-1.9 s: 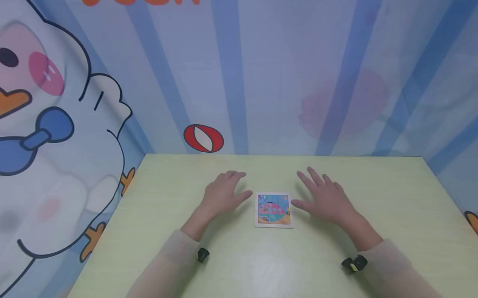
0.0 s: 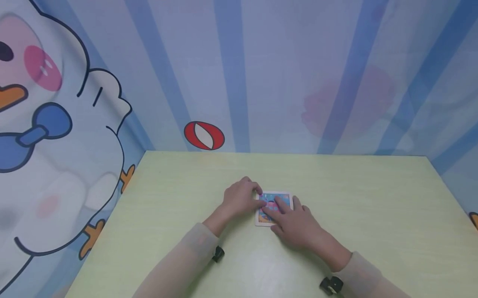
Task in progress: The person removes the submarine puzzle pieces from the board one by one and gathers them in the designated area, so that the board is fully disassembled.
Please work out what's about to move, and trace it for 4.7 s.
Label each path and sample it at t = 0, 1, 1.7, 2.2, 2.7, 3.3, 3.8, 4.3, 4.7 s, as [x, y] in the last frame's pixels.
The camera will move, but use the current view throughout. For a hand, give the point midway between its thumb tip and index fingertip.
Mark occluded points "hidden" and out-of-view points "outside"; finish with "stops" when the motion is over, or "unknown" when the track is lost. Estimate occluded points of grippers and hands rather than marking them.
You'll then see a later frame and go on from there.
blue and purple corner puzzle piece: [265, 197] [264, 197] [267, 197] [267, 197] [268, 197] [233, 189] [211, 192] stops
left hand: [261, 195] [261, 194] [262, 192] [264, 194] [263, 192] [230, 181] [209, 185] [206, 183] [227, 184]

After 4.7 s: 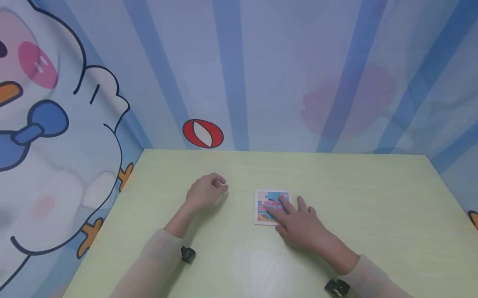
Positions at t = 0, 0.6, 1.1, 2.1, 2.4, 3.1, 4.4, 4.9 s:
blue edge puzzle piece: [273, 196] [273, 196] [273, 196] [273, 196] [273, 196] [273, 196] [225, 183] [224, 188]
left hand: [226, 182] [258, 190] [263, 193] [264, 193] [264, 193] [264, 193] [220, 181] [219, 184]

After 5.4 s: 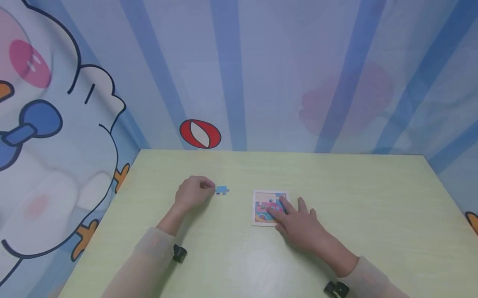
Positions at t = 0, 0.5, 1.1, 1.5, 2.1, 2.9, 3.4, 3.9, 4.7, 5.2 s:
light blue corner puzzle piece: [281, 196] [281, 196] [281, 196] [281, 196] [281, 196] [282, 197] [252, 187] [237, 189] [240, 191] hidden
left hand: [215, 184] [234, 186] [268, 194] [275, 198] [275, 199] [275, 194] [249, 185] [234, 187] [236, 189] [244, 192]
right hand: [270, 211] [273, 215] [277, 221] stops

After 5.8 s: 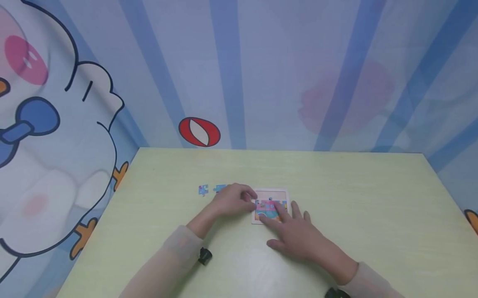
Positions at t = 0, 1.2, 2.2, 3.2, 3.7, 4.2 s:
pink and teal edge puzzle piece: [261, 205] [260, 204] [236, 200] [204, 204] hidden hidden
left hand: [255, 198] [256, 200] [232, 191] [202, 195] [212, 192] [239, 190]

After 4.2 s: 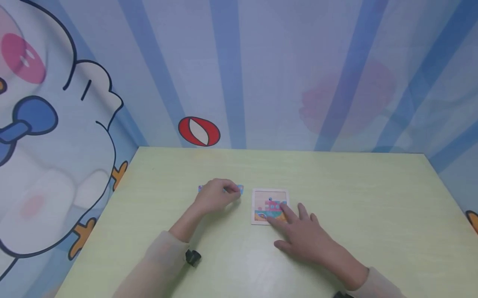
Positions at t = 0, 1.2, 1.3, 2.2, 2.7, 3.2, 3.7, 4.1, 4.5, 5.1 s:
pink submarine puzzle piece: [270, 205] [270, 205] [270, 205] [272, 203] [250, 203] [222, 204] stops
left hand: [239, 190] [266, 201] [266, 201] [266, 196] [247, 194] [221, 194] [218, 195] [220, 192] [236, 193] [264, 195]
right hand: [269, 222] [270, 223] [270, 223] [270, 224] [270, 224] [270, 223] [270, 223] [270, 224] [274, 224] [278, 224]

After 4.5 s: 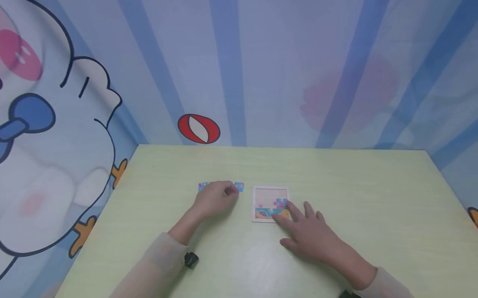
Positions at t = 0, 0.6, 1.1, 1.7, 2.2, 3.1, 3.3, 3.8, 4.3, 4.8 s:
pink and blue edge puzzle piece: [281, 203] [281, 203] [281, 203] [281, 203] [269, 199] [236, 203] [236, 203] [239, 203] hidden hidden
left hand: [237, 190] [264, 192] [271, 199] [273, 199] [263, 194] [232, 198] [232, 198] [236, 195] [253, 203] [257, 209]

